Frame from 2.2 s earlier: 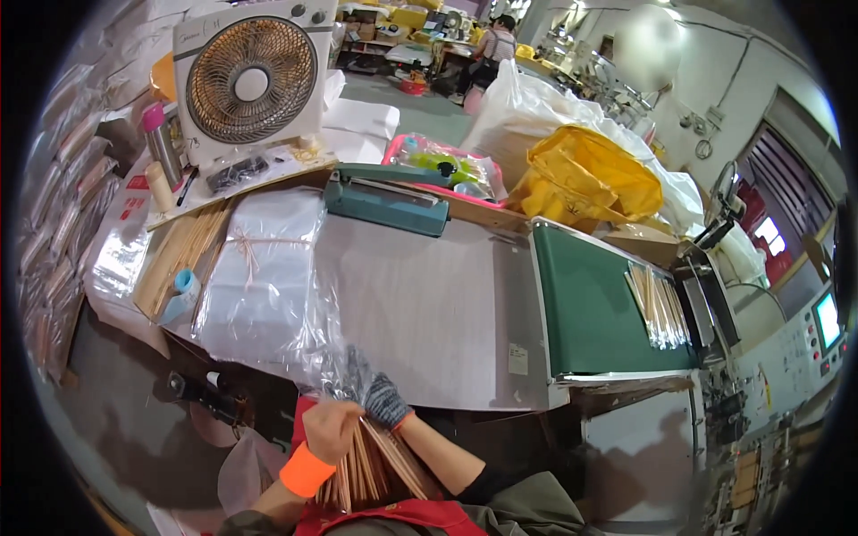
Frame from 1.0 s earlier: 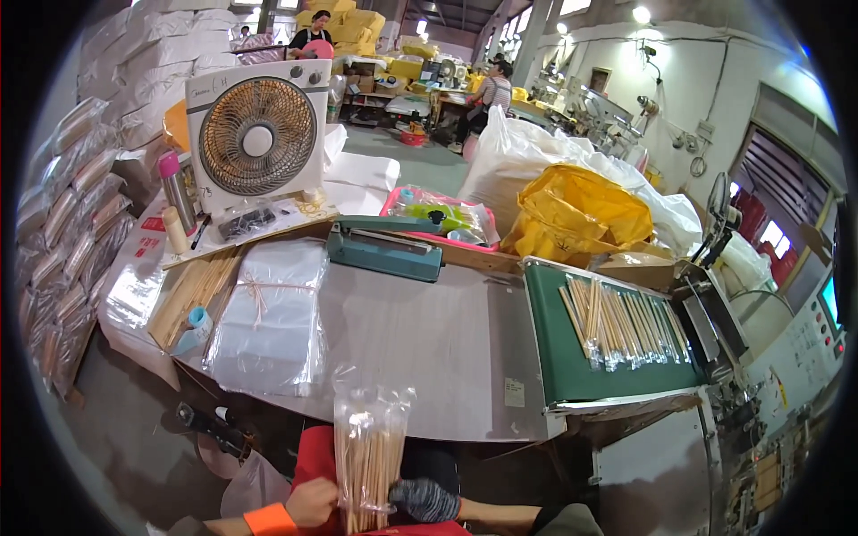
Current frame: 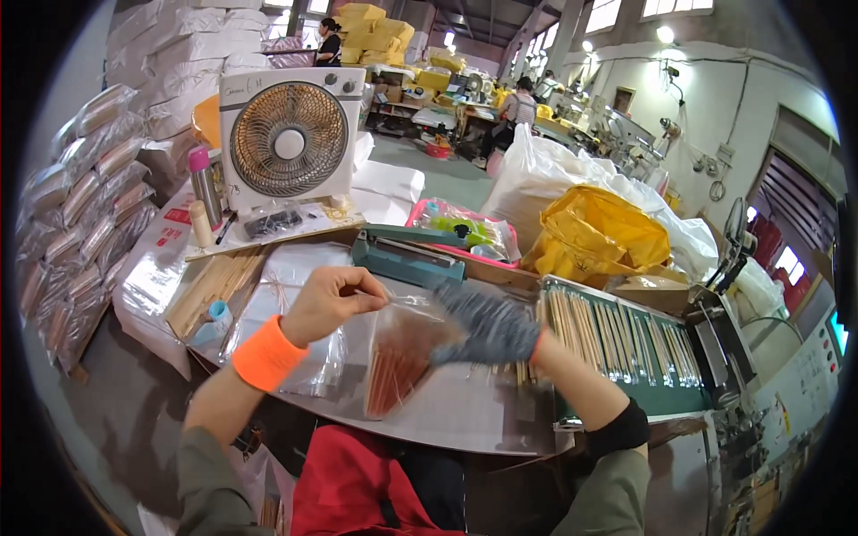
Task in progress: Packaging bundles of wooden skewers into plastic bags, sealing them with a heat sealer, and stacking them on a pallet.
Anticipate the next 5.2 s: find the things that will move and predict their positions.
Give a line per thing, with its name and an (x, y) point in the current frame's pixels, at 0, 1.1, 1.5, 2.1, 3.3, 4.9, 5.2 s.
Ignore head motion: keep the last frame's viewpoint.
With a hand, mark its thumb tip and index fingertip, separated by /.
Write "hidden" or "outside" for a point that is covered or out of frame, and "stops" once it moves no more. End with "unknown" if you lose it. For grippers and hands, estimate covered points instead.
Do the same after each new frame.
bundle of wrapped wooden skewers: (398, 368) (397, 315) (395, 304) (371, 328) (267, 523) hidden hidden
clear plastic bag: (405, 351) (403, 300) (396, 297) (372, 323) (266, 518) hidden hidden
bundle of wrapped wooden skewers: hidden hidden hidden hidden (498, 338) (430, 348) (384, 349)
white plastic sack with red print: (261, 489) (261, 489) (261, 489) (227, 530) (224, 532) (182, 487) (182, 487)
left hand: (379, 309)/(379, 305) (394, 283)/(396, 289) (343, 342)/(336, 327) outside/(305, 520) outside (392, 357)/(376, 334) (386, 365)/(364, 333)
right hand: (440, 346)/(440, 289) (439, 223)/(444, 211) (453, 253)/(453, 242) (393, 314)/(393, 308) (316, 490)/(303, 479) (484, 354)/(494, 353) (406, 375)/(416, 356)

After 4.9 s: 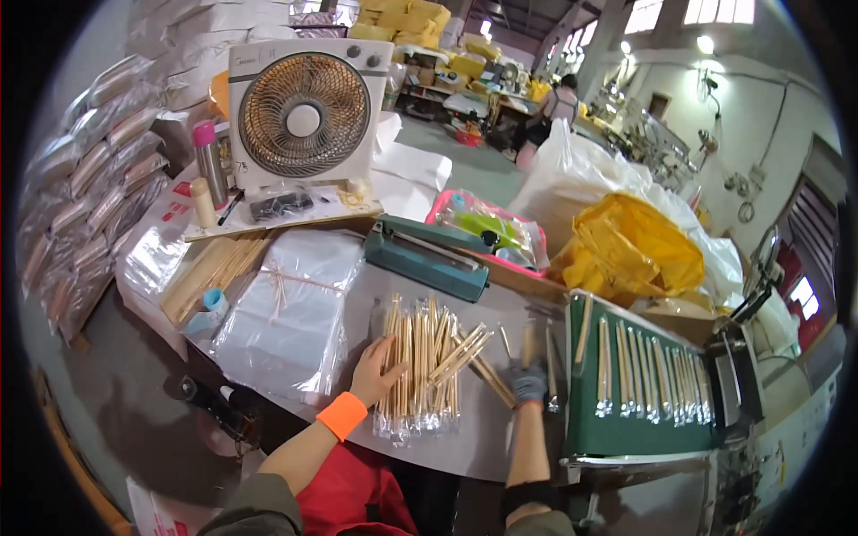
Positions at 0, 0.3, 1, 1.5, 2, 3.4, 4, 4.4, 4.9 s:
bundle of wrapped wooden skewers: (420, 364) (367, 364) (371, 369) (371, 369) (373, 368) (401, 373) (402, 377) (413, 376) (422, 371)
left hand: (378, 367)/(362, 339) (372, 375)/(350, 339) (363, 373)/(349, 345) (363, 374)/(349, 345) (363, 374)/(351, 345) (357, 374)/(349, 346) stops
right hand: (480, 361)/(491, 359) (394, 386)/(405, 365) (403, 387)/(410, 369) (403, 388)/(409, 370) (404, 389)/(408, 372) (464, 378)/(480, 368) (459, 390)/(473, 378) (482, 385)/(495, 362) (662, 364)/(677, 363)

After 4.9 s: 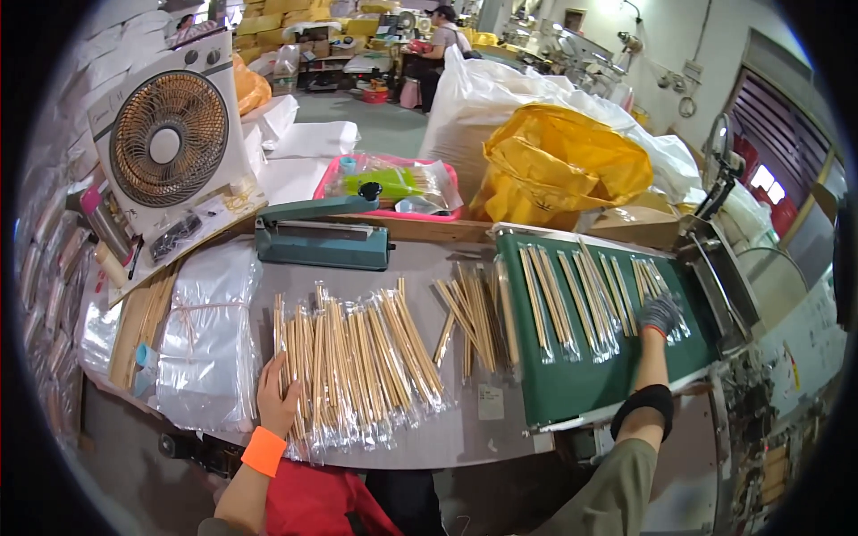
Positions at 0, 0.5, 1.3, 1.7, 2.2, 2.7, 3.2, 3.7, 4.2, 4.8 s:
bundle of wrapped wooden skewers: (351, 368) (362, 366) (372, 354) (375, 356) (345, 482) (362, 512) (347, 504) (344, 512) (357, 505) (363, 486)
clear plastic bag: hidden hidden hidden hidden hidden hidden hidden (275, 370) (304, 426) (336, 402)
left hand: (295, 384)/(280, 355) (305, 383)/(290, 355) (308, 378)/(280, 348) (301, 345)/(300, 333) (320, 493)/(287, 445) (351, 502)/(334, 462) (212, 394)/(208, 388) (296, 427)/(298, 425) (320, 519)/(320, 517) (305, 482)/(300, 472)
right hand: (650, 295)/(667, 291) (636, 298)/(642, 297) (456, 301)/(477, 283) (439, 297)/(456, 299) (351, 491)/(364, 458) (331, 491)/(313, 441) (321, 461)/(311, 449) (323, 480)/(309, 468) (332, 496)/(335, 458) (379, 492)/(373, 473)

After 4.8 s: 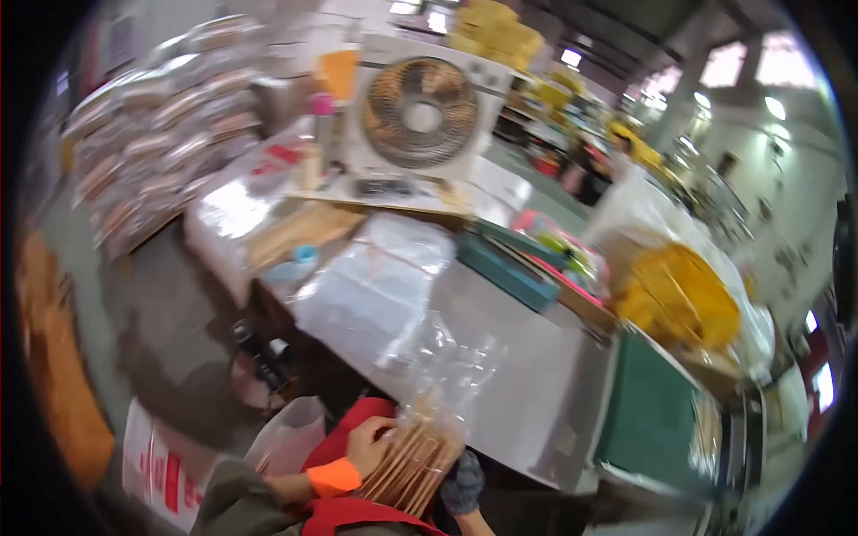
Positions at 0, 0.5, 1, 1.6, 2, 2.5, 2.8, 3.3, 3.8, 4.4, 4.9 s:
bundle of wrapped wooden skewers: (413, 465) (413, 431) (451, 349) (458, 367) (461, 362) (470, 324) (467, 317) (440, 353) (260, 436) (278, 456) hidden
clear plastic bag: (440, 389) (416, 424) (464, 334) (465, 353) (470, 347) (475, 318) (470, 312) (441, 355) (255, 426) (277, 456) hidden
teal heat sealer: (509, 264) (509, 264) (509, 264) (509, 264) (509, 264) (502, 260) (488, 258) (499, 263) stops
white plastic sack with red print: (214, 456) (214, 456) (214, 456) (214, 456) (214, 456) (214, 456) (225, 460) (217, 476) (205, 479) (211, 478) (282, 420)
left hand: (386, 433)/(388, 424) (375, 413)/(381, 411) (437, 282)/(436, 276) (474, 320)/(473, 297) (479, 331)/(481, 325) (477, 285)/(472, 285) (298, 467)/(294, 432) (288, 496)/(288, 469) (265, 532)/(258, 524) outside/(252, 530) (317, 464)/(328, 455)
right hand: (442, 470)/(451, 452) (452, 460)/(449, 451) (558, 350)/(552, 342) (495, 342)/(508, 332) (544, 260)/(544, 253) (546, 274)/(550, 263) (541, 272)/(549, 260) (459, 339)/(468, 322) (277, 423)/(269, 394) (272, 498)/(263, 487) (453, 420)/(459, 406)

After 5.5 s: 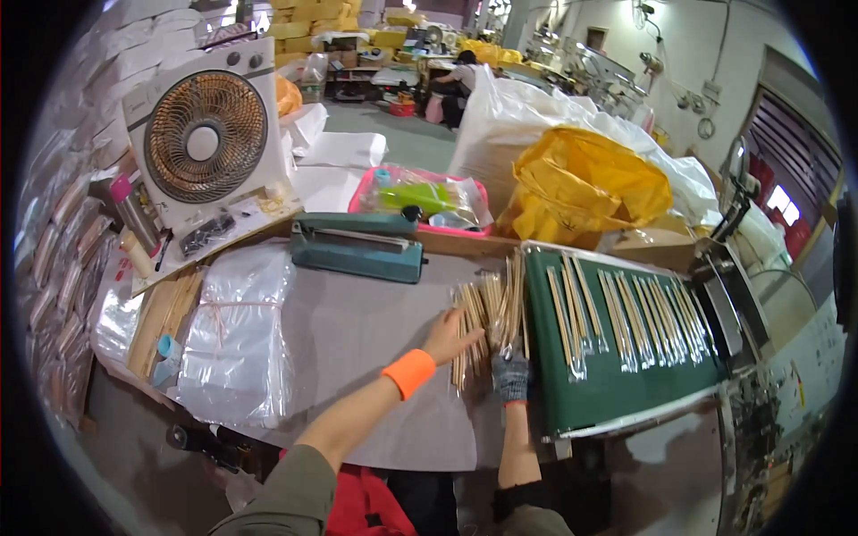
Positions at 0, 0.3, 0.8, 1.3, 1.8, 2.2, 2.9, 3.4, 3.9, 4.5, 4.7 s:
bundle of wrapped wooden skewers: (485, 324) (430, 328) (395, 386) (330, 398) (365, 393) (370, 408) (351, 397) (324, 398) (269, 390) (213, 432) (217, 430)
left hand: (483, 336)/(469, 306) (444, 368)/(426, 335) (406, 378)/(389, 347) (362, 382)/(338, 351) (342, 377)/(329, 349) (334, 372)/(323, 350) (357, 374)/(340, 340) (360, 371)/(342, 340) (312, 512)/(305, 519) unknown
right hand: (492, 353)/(507, 342) (440, 405)/(461, 375) (480, 320)/(501, 318) (373, 392)/(387, 362) (368, 389)/(381, 360) (364, 398)/(378, 367) (428, 347)/(442, 318) (411, 378)/(419, 351) (400, 372)/(405, 349) (452, 381)/(450, 372) (442, 390)/(440, 382)

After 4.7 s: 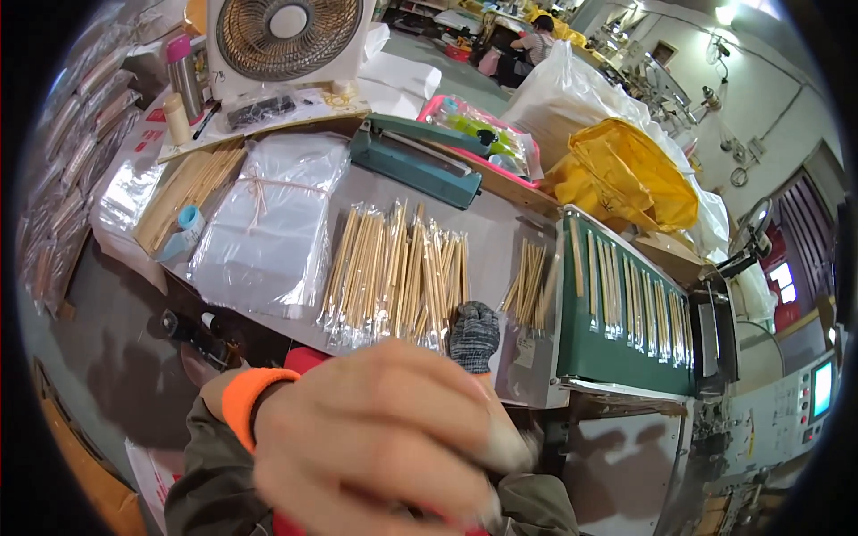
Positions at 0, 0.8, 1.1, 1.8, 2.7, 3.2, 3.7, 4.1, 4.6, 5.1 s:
bundle of wrapped wooden skewers: (397, 277) (435, 287) (448, 288) (434, 285) (453, 277) (532, 253) (462, 288) (388, 385) (337, 458) (345, 457)
left hand: (455, 488)/(464, 507) (372, 286)/(362, 259) (371, 284)/(362, 260) (367, 283)/(359, 261) (361, 287)/(351, 265) (400, 288)/(388, 260) (382, 260)/(377, 252) (361, 379)/(341, 331) (381, 415)/(375, 368) (286, 304)/(285, 298)
right hand: (465, 319)/(465, 311) (456, 318)/(458, 311) (458, 317)/(459, 310) (508, 289)/(527, 276) (647, 317)/(652, 325) (551, 268)/(558, 264) (453, 257)/(473, 255) (376, 378)/(402, 346) (376, 384)/(385, 332) (382, 369)/(375, 348)

